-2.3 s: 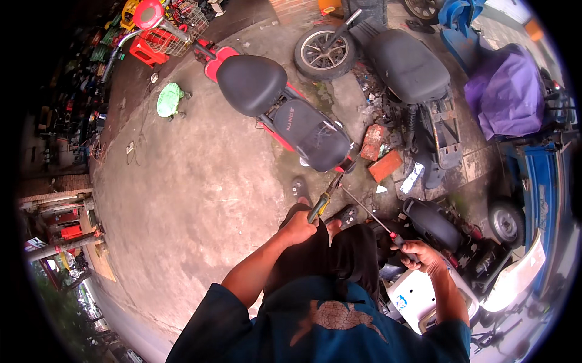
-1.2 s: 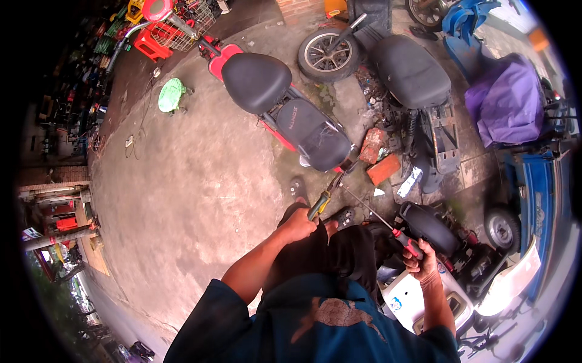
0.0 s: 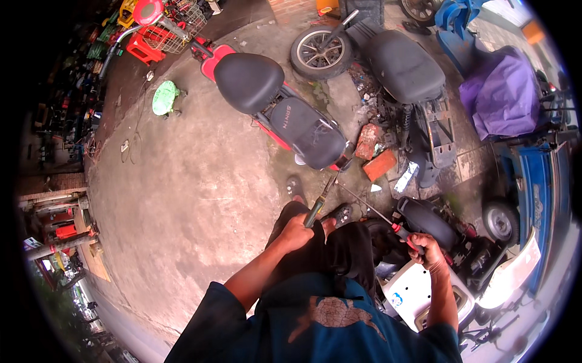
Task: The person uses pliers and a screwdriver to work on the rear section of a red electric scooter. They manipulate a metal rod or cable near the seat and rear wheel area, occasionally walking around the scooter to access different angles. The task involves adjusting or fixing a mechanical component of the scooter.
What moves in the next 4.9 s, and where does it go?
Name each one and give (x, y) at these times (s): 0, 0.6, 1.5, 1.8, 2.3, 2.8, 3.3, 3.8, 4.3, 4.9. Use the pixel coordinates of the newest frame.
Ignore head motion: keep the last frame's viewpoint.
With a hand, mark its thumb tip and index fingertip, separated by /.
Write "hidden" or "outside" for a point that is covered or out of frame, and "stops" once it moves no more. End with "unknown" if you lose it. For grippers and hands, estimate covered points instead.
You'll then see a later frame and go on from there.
left hand: (310, 232)/(318, 216) (306, 226)/(308, 223) stops
right hand: (416, 236)/(406, 242) (403, 242)/(404, 236) (416, 235)/(415, 225) (420, 233)/(414, 234) (419, 231)/(417, 230) (425, 229)/(415, 234) (419, 231)/(420, 228) (424, 229)/(413, 237) (427, 228)/(419, 230) (427, 232)/(423, 231)

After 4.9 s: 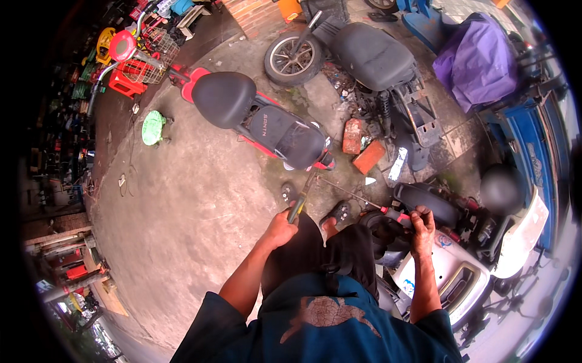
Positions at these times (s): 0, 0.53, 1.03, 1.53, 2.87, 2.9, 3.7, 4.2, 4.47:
yellow-and-green-handled pliers: (301, 199) (301, 198) (300, 198) (300, 200) (301, 200) (301, 199) (286, 223) (233, 246) (200, 267)
long red-and-black screwdriver: (377, 206) (379, 200) (376, 200) (376, 201) (375, 204) (375, 203) (368, 222) (281, 252) (239, 266)
left hand: (296, 226)/(297, 222) (296, 227)/(297, 223) (295, 230)/(296, 224) (295, 230)/(295, 224) (297, 231)/(299, 226) (298, 231)/(300, 225) (294, 235)/(295, 226) (245, 256)/(249, 251) (210, 274)/(214, 270)
right hand: (419, 210)/(416, 209) (418, 212)/(416, 208) (419, 205)/(416, 205) (416, 205)/(414, 207) (412, 211)/(411, 208) (411, 210)/(410, 209) (408, 219)/(406, 219) (308, 238)/(310, 239) (251, 254)/(256, 254)

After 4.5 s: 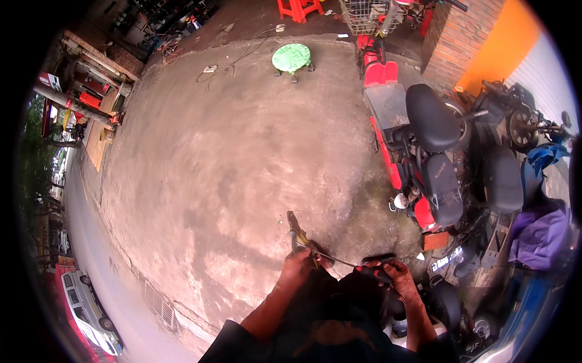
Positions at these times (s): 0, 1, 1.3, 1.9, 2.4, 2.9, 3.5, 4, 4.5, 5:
yellow-and-green-handled pliers: (298, 234) (224, 243) (208, 202) (151, 145) (158, 143) (129, 121) (131, 103) (134, 86) (142, 66) (155, 40)
long red-and-black screwdriver: (351, 265) (254, 72) (226, 79) (195, 63) (182, 56) (172, 54) (162, 52) (170, 57) (179, 51) (177, 19)
left hand: (307, 250)/(313, 248) (232, 237)/(234, 239) (211, 197)/(216, 202) (155, 141)/(157, 148) (161, 137)/(164, 140) (130, 119)/(132, 123) (133, 102)/(133, 102) (135, 86)/(134, 88) (143, 66)/(142, 68) (154, 41)/(153, 43)
right hand: (386, 265)/(380, 265) (258, 74)/(264, 80) (229, 79)/(236, 82) (229, 79)/(232, 81) (184, 58)/(188, 59) (176, 72)/(181, 71) (161, 53)/(163, 53) (169, 59)/(168, 60) (178, 51)/(177, 53) (175, 20)/(174, 23)

